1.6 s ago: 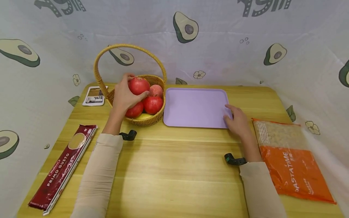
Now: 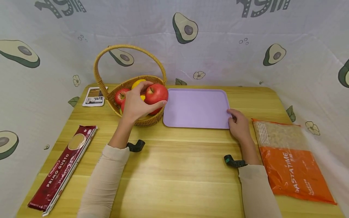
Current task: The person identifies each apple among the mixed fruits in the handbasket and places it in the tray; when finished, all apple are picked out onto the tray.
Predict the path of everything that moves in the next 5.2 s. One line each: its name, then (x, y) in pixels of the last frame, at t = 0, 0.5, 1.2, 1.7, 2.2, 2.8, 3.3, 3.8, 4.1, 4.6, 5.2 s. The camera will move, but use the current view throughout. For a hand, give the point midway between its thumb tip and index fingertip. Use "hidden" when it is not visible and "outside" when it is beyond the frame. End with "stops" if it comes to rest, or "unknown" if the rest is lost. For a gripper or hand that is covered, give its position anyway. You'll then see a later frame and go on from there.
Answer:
red apple: (156, 94) (175, 100) (185, 93) stops
red apple: (125, 107) (125, 107) (125, 107) (125, 107) (125, 107) (125, 107) (125, 107) (132, 107) stops
left hand: (165, 93) (185, 97) (191, 90) (192, 89) (199, 94) (175, 99) (150, 98) (144, 100) (143, 101) (142, 104) (139, 105)

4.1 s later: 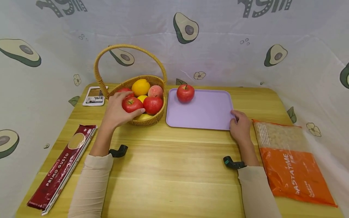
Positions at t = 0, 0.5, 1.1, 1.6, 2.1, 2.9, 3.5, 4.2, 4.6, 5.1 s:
red apple: (132, 106) (132, 106) (132, 106) (134, 103) (146, 102) (188, 99) (208, 95) stops
left hand: (143, 101) (143, 104) (139, 105) (142, 101) (155, 100) (196, 96) (216, 92) (219, 92) (218, 94) (213, 98)

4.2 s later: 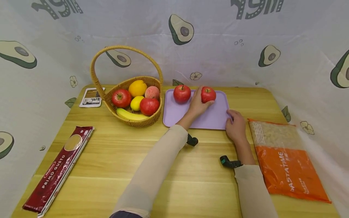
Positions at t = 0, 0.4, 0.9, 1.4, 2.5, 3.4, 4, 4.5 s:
left hand: (215, 92) (214, 94) (209, 98) (174, 98) (132, 91) (130, 96) stops

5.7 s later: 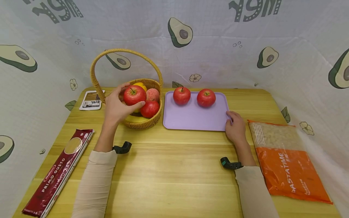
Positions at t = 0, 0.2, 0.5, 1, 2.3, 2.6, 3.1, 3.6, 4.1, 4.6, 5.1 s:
red apple: (135, 96) (141, 96) (151, 97) (171, 102) (181, 110) stops
left hand: (142, 93) (147, 94) (158, 96) (180, 100) (188, 109) (188, 109) (184, 108) (162, 102) (156, 104) stops

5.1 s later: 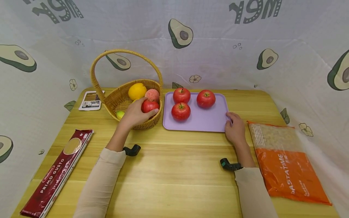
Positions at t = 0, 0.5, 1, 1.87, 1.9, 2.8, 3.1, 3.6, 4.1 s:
red apple: (150, 107) (150, 107) (149, 107) (155, 104) (156, 104) (197, 113) (206, 114) (209, 114) (210, 114)
left hand: (158, 104) (157, 104) (157, 104) (165, 102) (166, 102) (206, 111) (214, 113) stops

